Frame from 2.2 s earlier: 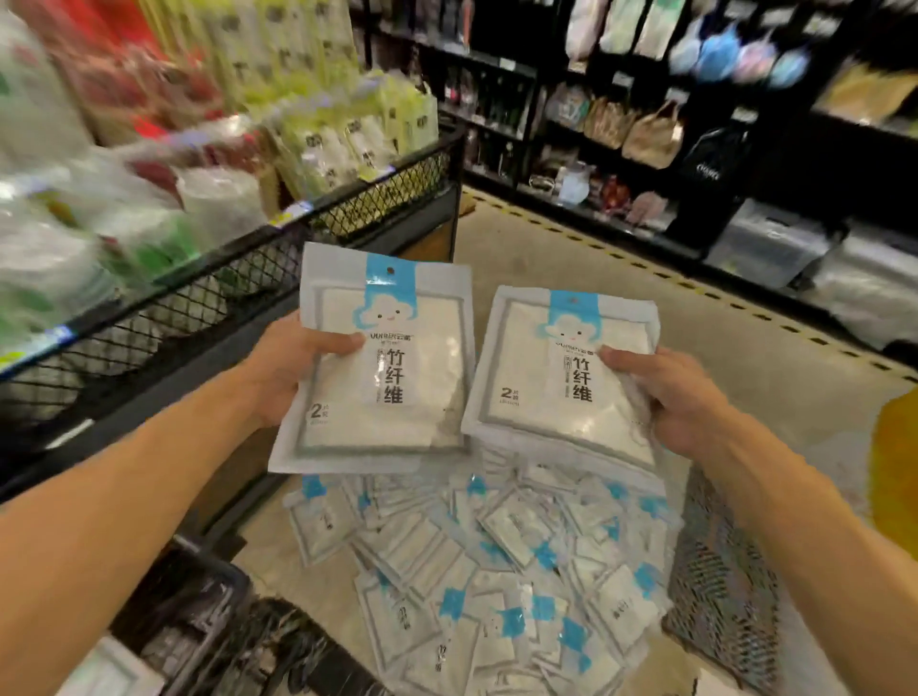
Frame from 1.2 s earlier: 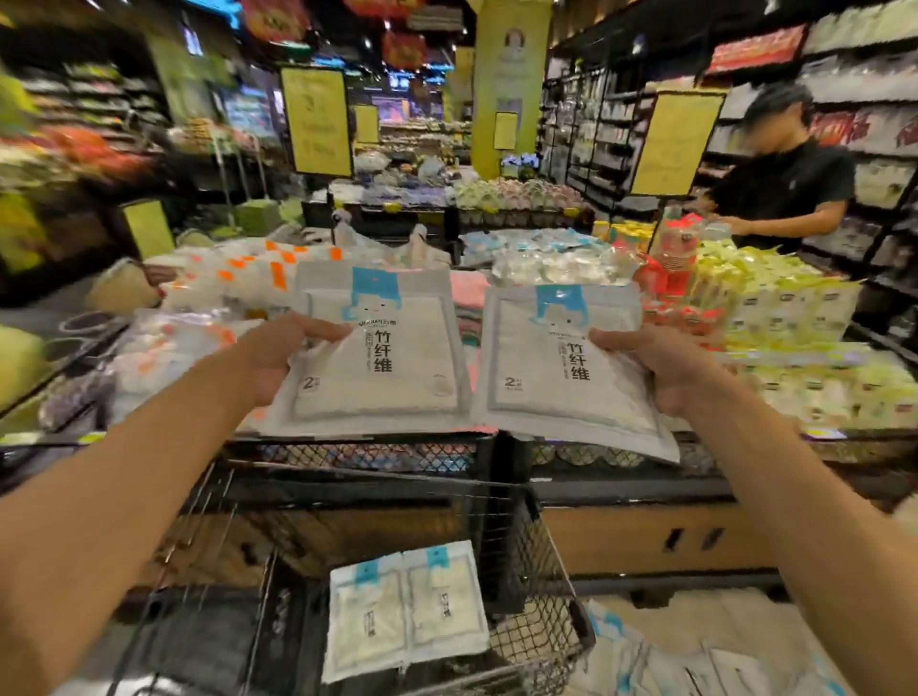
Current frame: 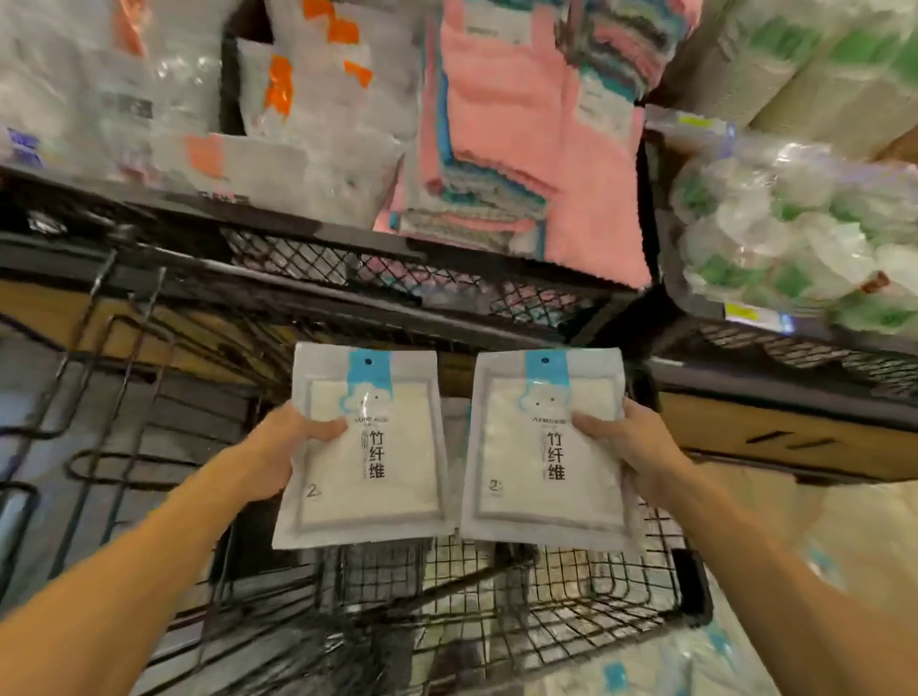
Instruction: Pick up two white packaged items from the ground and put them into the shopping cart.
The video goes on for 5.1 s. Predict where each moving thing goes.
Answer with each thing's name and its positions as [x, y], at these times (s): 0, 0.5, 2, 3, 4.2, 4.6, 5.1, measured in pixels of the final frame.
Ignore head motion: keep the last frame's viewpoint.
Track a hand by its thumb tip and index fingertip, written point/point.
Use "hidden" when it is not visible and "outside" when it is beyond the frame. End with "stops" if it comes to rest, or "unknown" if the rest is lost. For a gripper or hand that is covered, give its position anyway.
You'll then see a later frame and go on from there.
white cloth packet with blue tab: [367, 446] [387, 460] [411, 497] stops
white cloth packet with blue tab: [548, 451] [491, 462] stops
left hand: [350, 428]/[351, 406] [374, 451]/[373, 441] [482, 168]/[444, 123] unknown
right hand: [570, 416]/[576, 401] [505, 445]/[508, 438] [629, 239]/[668, 204] unknown

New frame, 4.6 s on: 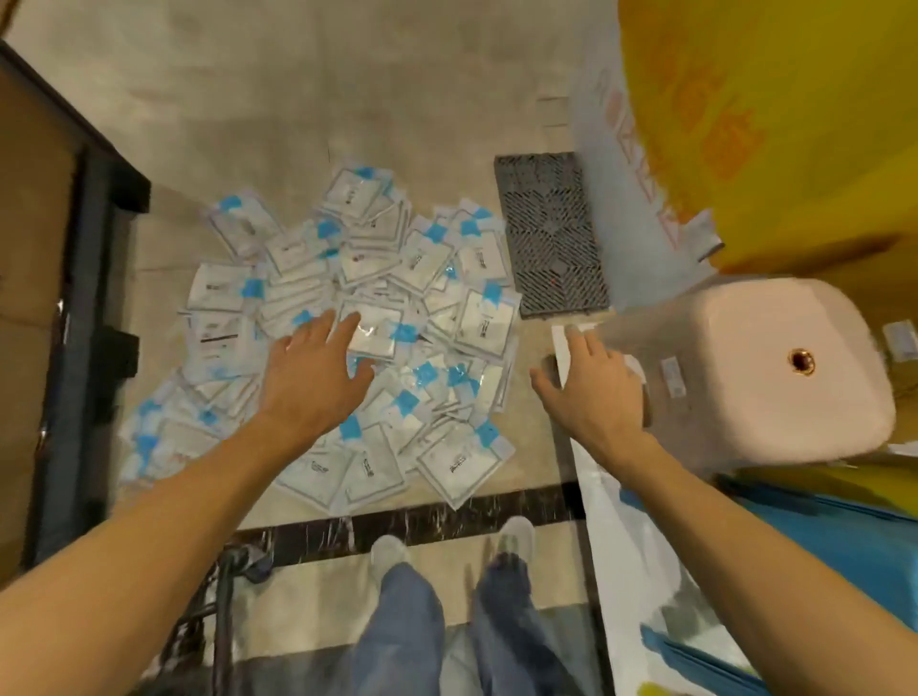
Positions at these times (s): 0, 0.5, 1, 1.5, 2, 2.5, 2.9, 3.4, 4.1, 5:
white cloth packet with blue tab: [367, 462] [367, 462] [367, 462] [370, 455] [399, 474] [388, 472] [355, 432] [118, 329] hidden hidden
white cloth packet with blue tab: [463, 459] [463, 459] [463, 459] [457, 457] [471, 461] [477, 466] [458, 421] [370, 288] hidden hidden
left hand: [368, 360]/[349, 312] [370, 437]/[352, 412] [366, 474]/[338, 478] [368, 473]/[334, 500] [392, 487]/[370, 493] [379, 491]/[369, 481] [346, 453]/[336, 441] [132, 374]/[110, 360] unknown
right hand: [536, 367]/[570, 333] [473, 446]/[498, 422] [462, 460]/[509, 464] [453, 459]/[471, 465] [471, 464]/[488, 458] [484, 463]/[490, 452] [468, 415]/[473, 401] [389, 272]/[389, 250] unknown

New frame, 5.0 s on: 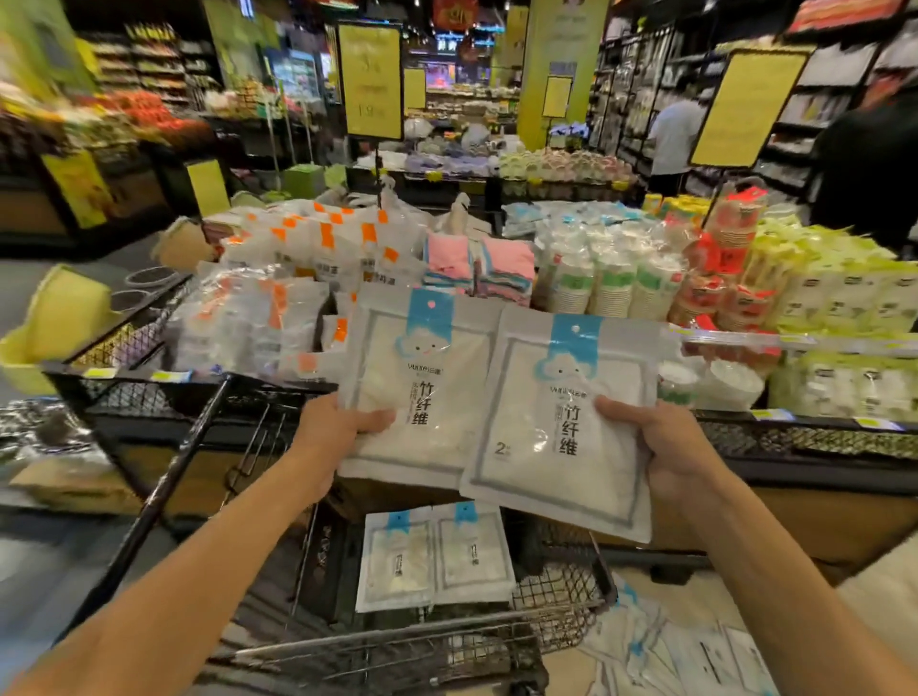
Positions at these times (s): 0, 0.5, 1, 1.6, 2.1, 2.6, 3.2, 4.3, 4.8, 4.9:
white cloth packet with blue tab: [420, 387] [336, 396] [371, 500] [401, 555] [404, 554] [417, 533] [417, 533] [417, 533] hidden hidden
white cloth packet with blue tab: [568, 420] [480, 423] [485, 502] [479, 555] stops
left hand: [396, 418]/[384, 402] [321, 424]/[314, 417] [357, 519]/[350, 516] [387, 563]/[370, 569] [392, 569]/[370, 543] [405, 479]/[391, 464] [454, 290]/[431, 278] [857, 504]/[823, 471] outside outside
right hand: [593, 407]/[595, 399] [487, 407]/[490, 404] [485, 479]/[492, 480] [476, 537]/[483, 533] [477, 541]/[503, 525] [467, 475]/[482, 463] [531, 292]/[552, 286] outside unknown

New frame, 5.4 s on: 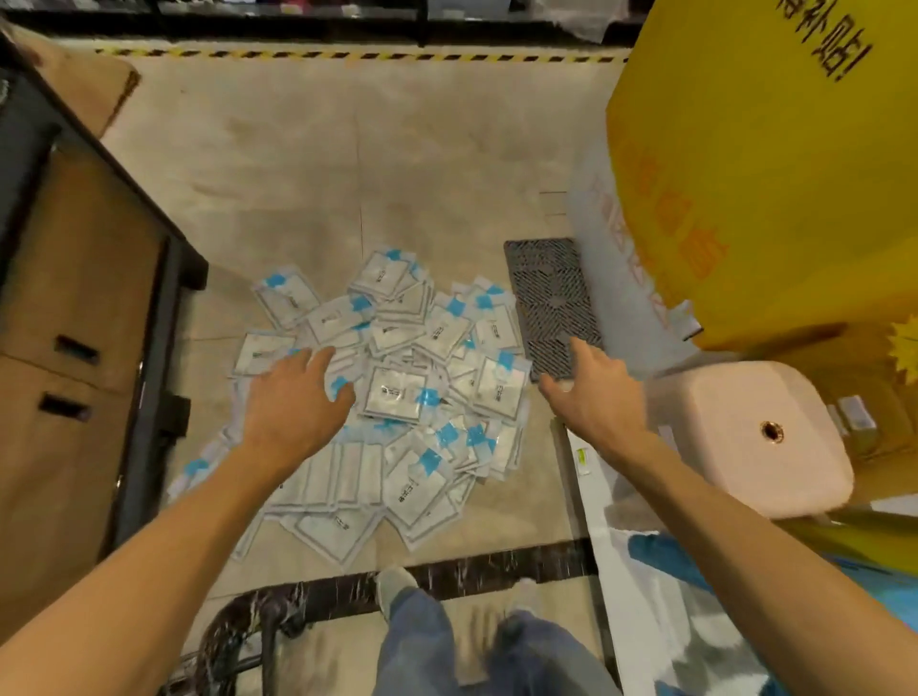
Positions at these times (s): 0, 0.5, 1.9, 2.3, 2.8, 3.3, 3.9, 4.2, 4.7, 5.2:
white cloth packet with blue tab: [416, 482] [416, 482] [373, 460] [366, 429] [218, 344] hidden hidden hidden hidden hidden
white cloth packet with blue tab: hidden [434, 433] [456, 441] [453, 411] [394, 299] outside hidden hidden hidden hidden
left hand: [348, 382]/[324, 346] [396, 464]/[380, 447] [367, 466]/[361, 459] [352, 428]/[346, 421] [194, 347]/[186, 330] unknown
right hand: [541, 376]/[567, 356] [487, 434]/[503, 414] [470, 445]/[472, 444] [471, 398]/[467, 395] [413, 274]/[413, 272] outside unknown

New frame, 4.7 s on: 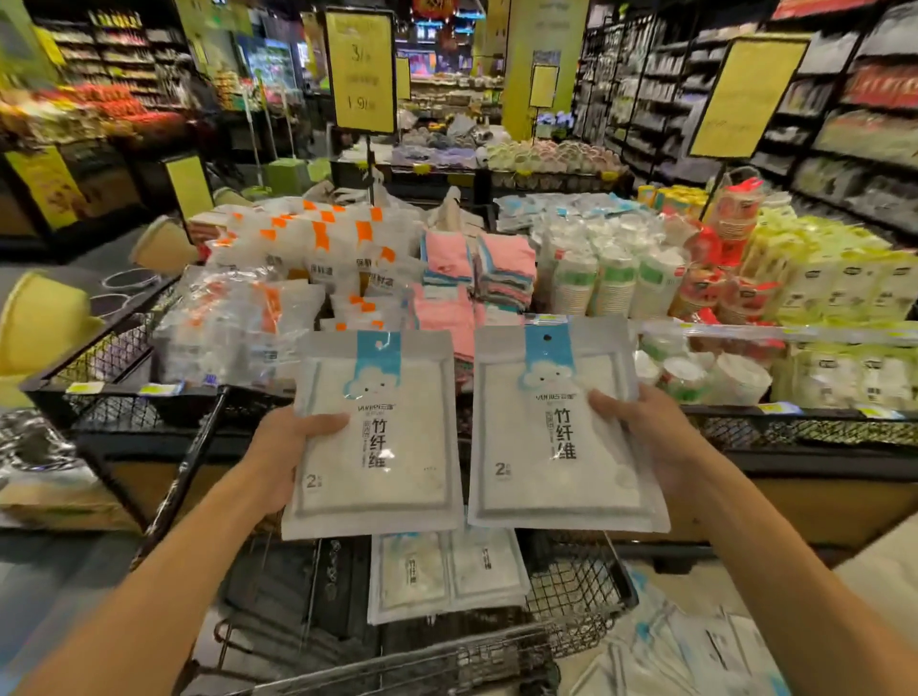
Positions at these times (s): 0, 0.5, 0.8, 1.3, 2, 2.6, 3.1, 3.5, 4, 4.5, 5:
white cloth packet with blue tab: [374, 433] [386, 457] [399, 501] [406, 553] [412, 559] [419, 533] [419, 533] [419, 533] [419, 533] hidden hidden
white cloth packet with blue tab: [559, 426] [526, 444] [513, 486] [484, 545] [482, 551] [482, 550] [482, 550] [482, 550] [482, 550] [482, 550] hidden
left hand: [349, 422]/[349, 408] [362, 465]/[359, 456] [380, 508]/[377, 502] [396, 556]/[391, 552] [399, 563]/[380, 543] [410, 452]/[393, 440] [424, 279]/[403, 265] [486, 234]/[466, 220] [670, 345]/[658, 321] outside outside
right hand: [589, 399]/[583, 396] [545, 424]/[542, 423] [527, 467]/[526, 467] [489, 530]/[498, 535] [492, 542]/[515, 528] [490, 455]/[500, 440] [525, 291]/[539, 277] [595, 246]/[624, 226] [893, 426]/outside outside unknown

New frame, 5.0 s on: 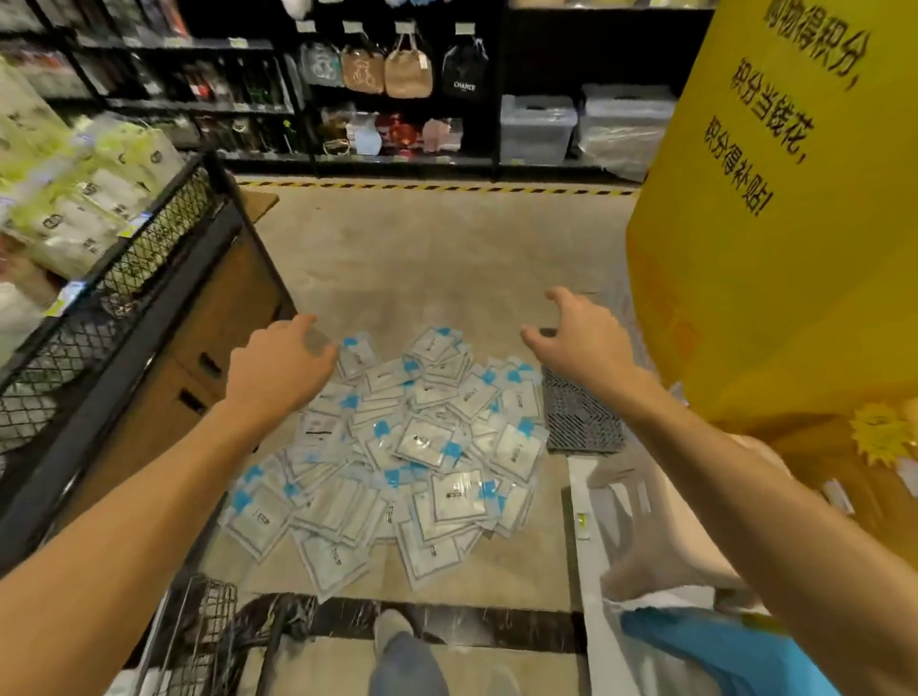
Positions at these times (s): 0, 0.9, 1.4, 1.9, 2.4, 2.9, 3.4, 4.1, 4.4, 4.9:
white cloth packet with blue tab: [433, 517] [433, 517] [433, 517] [433, 517] [432, 516] [403, 492] [335, 405] outside outside outside
white cloth packet with blue tab: [463, 495] [463, 495] [463, 495] [463, 496] [482, 517] [459, 499] [418, 410] [227, 255] [114, 254] outside
left hand: [336, 339]/[312, 314] [413, 457]/[406, 444] [433, 500]/[426, 483] [436, 513]/[425, 488] [431, 512]/[425, 508] [386, 499]/[386, 489] [320, 419]/[314, 409] outside outside outside
right hand: [519, 324]/[549, 290] [488, 456]/[505, 441] [471, 506]/[494, 501] [464, 495]/[476, 526] [486, 527]/[492, 527] [470, 501]/[473, 499] [428, 401]/[432, 403] [229, 232]/[235, 235] [102, 226]/[113, 227] outside

